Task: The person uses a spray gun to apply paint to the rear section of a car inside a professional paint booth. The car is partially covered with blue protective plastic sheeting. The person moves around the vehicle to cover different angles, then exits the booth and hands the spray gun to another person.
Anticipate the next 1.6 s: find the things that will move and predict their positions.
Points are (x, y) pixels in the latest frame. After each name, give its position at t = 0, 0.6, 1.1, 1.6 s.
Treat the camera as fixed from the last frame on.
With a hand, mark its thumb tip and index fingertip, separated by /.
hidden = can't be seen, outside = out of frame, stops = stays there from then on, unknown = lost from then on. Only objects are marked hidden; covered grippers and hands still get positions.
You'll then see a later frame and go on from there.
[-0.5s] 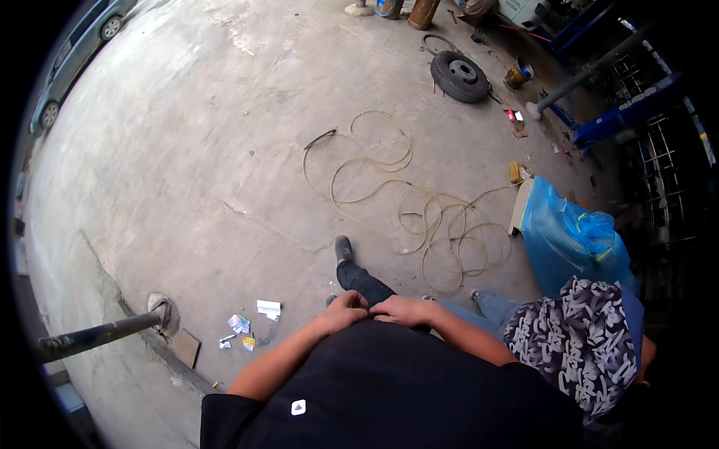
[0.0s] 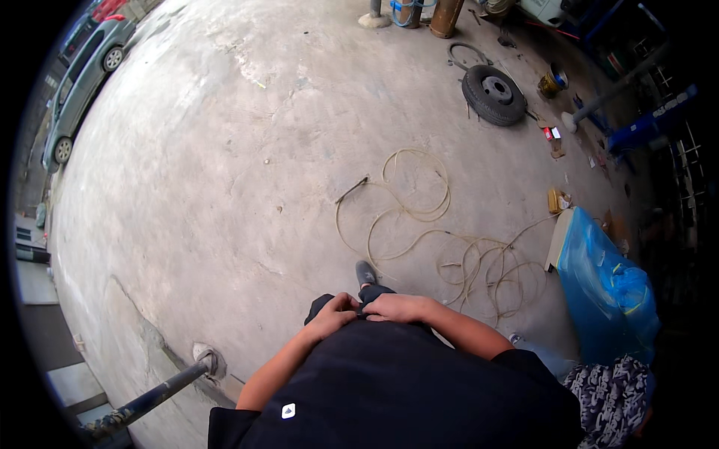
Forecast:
black strap with buckle: (361, 312) (328, 151) (366, 65) (451, 15)
left hand: (357, 317)/(359, 307) (325, 151)/(329, 148) (361, 61)/(364, 65) outside
right hand: (371, 323)/(374, 320) (331, 154)/(335, 160) (368, 65)/(369, 73) (455, 22)/(452, 24)

